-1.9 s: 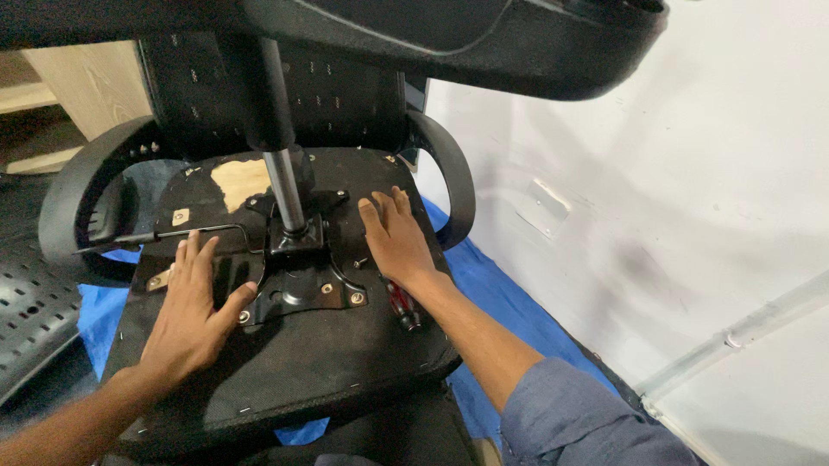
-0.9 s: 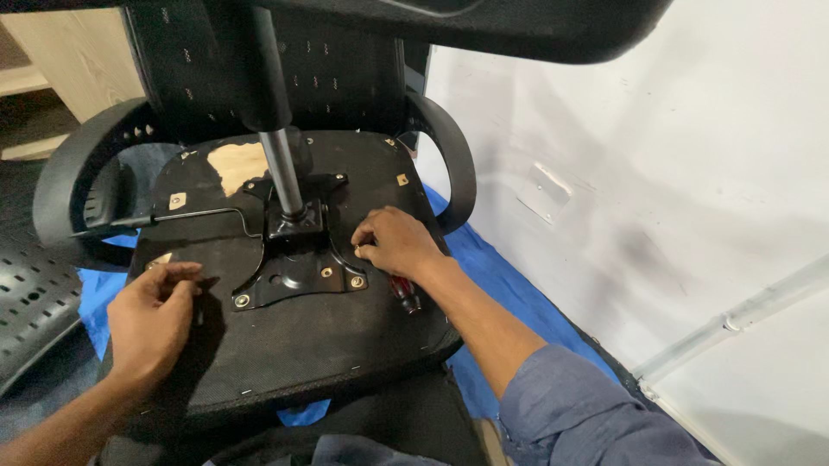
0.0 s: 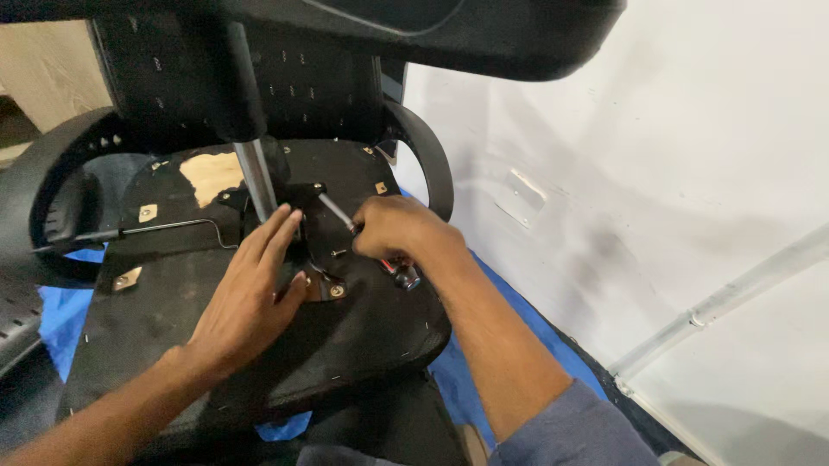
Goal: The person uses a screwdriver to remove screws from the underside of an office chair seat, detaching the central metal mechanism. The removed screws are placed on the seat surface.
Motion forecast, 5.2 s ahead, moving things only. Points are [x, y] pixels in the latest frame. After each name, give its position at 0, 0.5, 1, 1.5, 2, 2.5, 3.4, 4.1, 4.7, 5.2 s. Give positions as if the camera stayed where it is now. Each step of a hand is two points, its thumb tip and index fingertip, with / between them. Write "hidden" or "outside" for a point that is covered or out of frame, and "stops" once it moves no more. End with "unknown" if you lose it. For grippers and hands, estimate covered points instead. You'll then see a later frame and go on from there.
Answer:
red and black screwdriver: [373, 247] [334, 225] [335, 229] [341, 233] [337, 235] [349, 231] [332, 229] [331, 237] [335, 230] [333, 226]
left hand: [303, 281]/[293, 217] [342, 281]/[332, 283] [342, 278]/[339, 275] [344, 294]/[337, 285] [344, 295]/[337, 285] [345, 293]/[334, 284] [356, 339]/[333, 277] [346, 296]/[341, 275] [345, 288]/[341, 275] [344, 290]/[338, 277]
right hand: [373, 246]/[361, 241] [318, 206]/[326, 170] [309, 200]/[326, 169] [302, 213]/[313, 205] [311, 190]/[327, 191] [337, 179]/[354, 186] [312, 189]/[311, 182] [317, 190]/[320, 183] [322, 178]/[323, 176] [323, 181]/[325, 181]

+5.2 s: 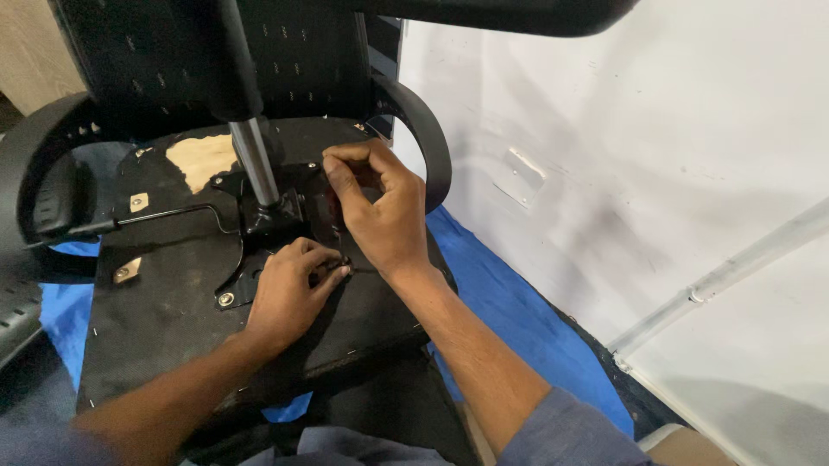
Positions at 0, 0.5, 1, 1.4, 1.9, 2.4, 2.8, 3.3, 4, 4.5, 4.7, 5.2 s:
left hand: [345, 273]/[337, 261] [343, 273]/[342, 261] [346, 271]/[338, 261] [343, 277]/[343, 257] [346, 275]/[345, 259] [346, 274]/[344, 259] [347, 270]/[341, 250] [345, 272]/[340, 252] [344, 273]/[337, 257] [343, 273]/[333, 247] stops

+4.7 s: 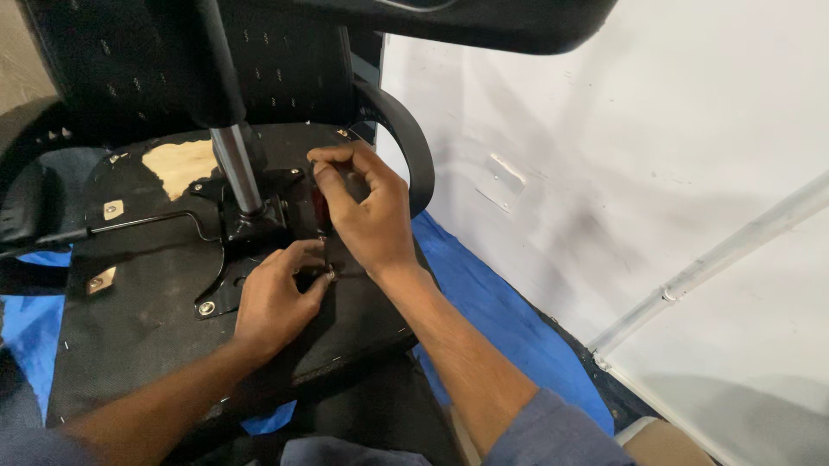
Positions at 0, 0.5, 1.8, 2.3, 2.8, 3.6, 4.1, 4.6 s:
left hand: [329, 276]/[320, 244] [328, 278]/[319, 249] [330, 276]/[318, 246] [329, 277]/[319, 245] [329, 276]/[319, 247] [330, 275]/[321, 258] stops
right hand: [318, 168]/[311, 162] [297, 174]/[298, 170] [312, 168]/[305, 158] [313, 167]/[306, 164] [310, 164]/[309, 159] [290, 171]/[300, 168] [286, 174]/[304, 171] [307, 167]/[305, 153]

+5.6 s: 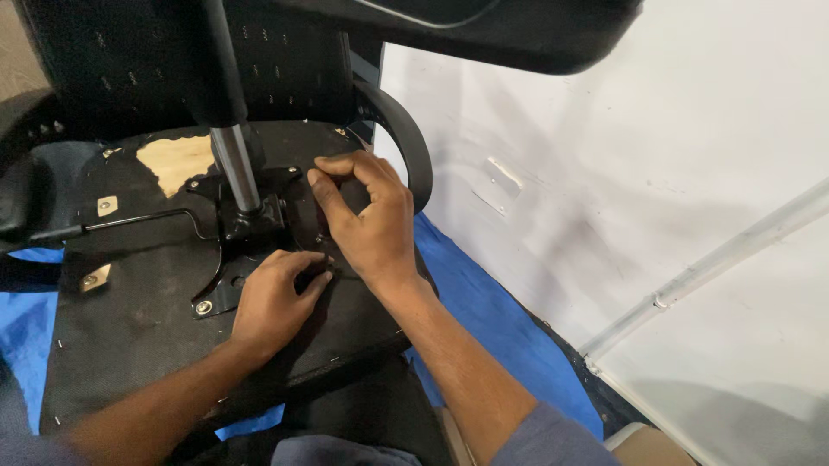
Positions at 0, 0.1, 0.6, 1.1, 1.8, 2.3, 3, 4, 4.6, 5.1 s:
right hand: [312, 175]/[318, 169] [310, 179]/[323, 175] [290, 181]/[305, 172] [304, 172]/[316, 165] [288, 178]/[296, 166] [300, 166]/[308, 168] [279, 179]/[300, 174] [313, 161]/[311, 155] [279, 182]/[298, 178] [284, 180]/[301, 176]

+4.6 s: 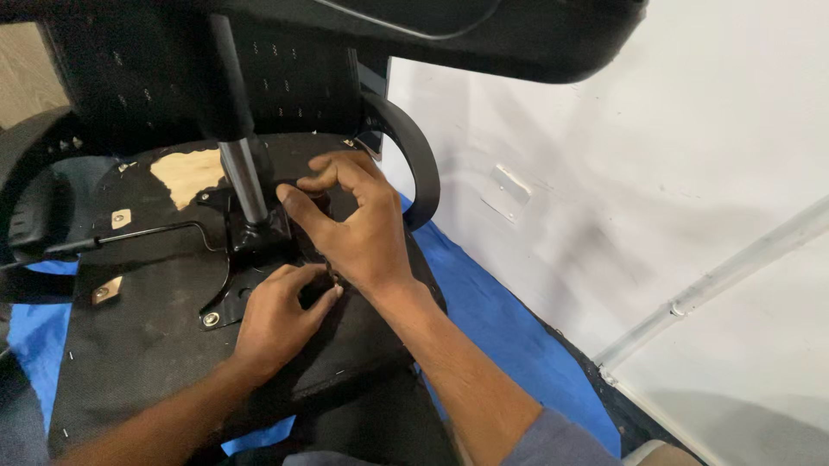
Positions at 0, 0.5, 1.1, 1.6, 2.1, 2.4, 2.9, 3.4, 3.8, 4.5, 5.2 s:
right hand: [282, 195]/[301, 191] [286, 193]/[303, 188] [294, 186]/[318, 192] [304, 182]/[324, 188] [295, 179]/[311, 175] [318, 173]/[319, 162] [317, 174]/[318, 167] [308, 176]/[322, 162] [300, 187]/[319, 182] [300, 182]/[309, 174] [304, 183]/[305, 173]

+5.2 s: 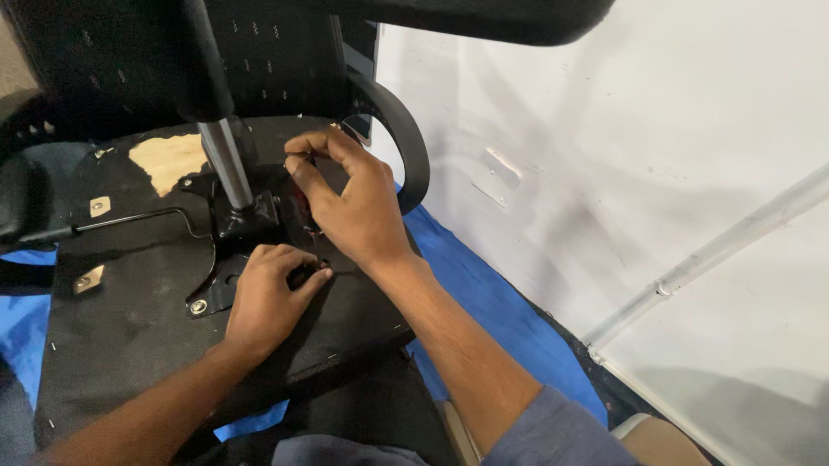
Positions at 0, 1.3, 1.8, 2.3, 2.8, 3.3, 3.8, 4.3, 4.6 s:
right hand: [288, 165]/[289, 155] [288, 155]/[293, 154] [281, 157]/[285, 151] [287, 149]/[288, 147] [269, 150]/[300, 160] [269, 151]/[281, 138] [280, 145]/[293, 148] [308, 154]/[293, 144] [281, 155]/[287, 151]

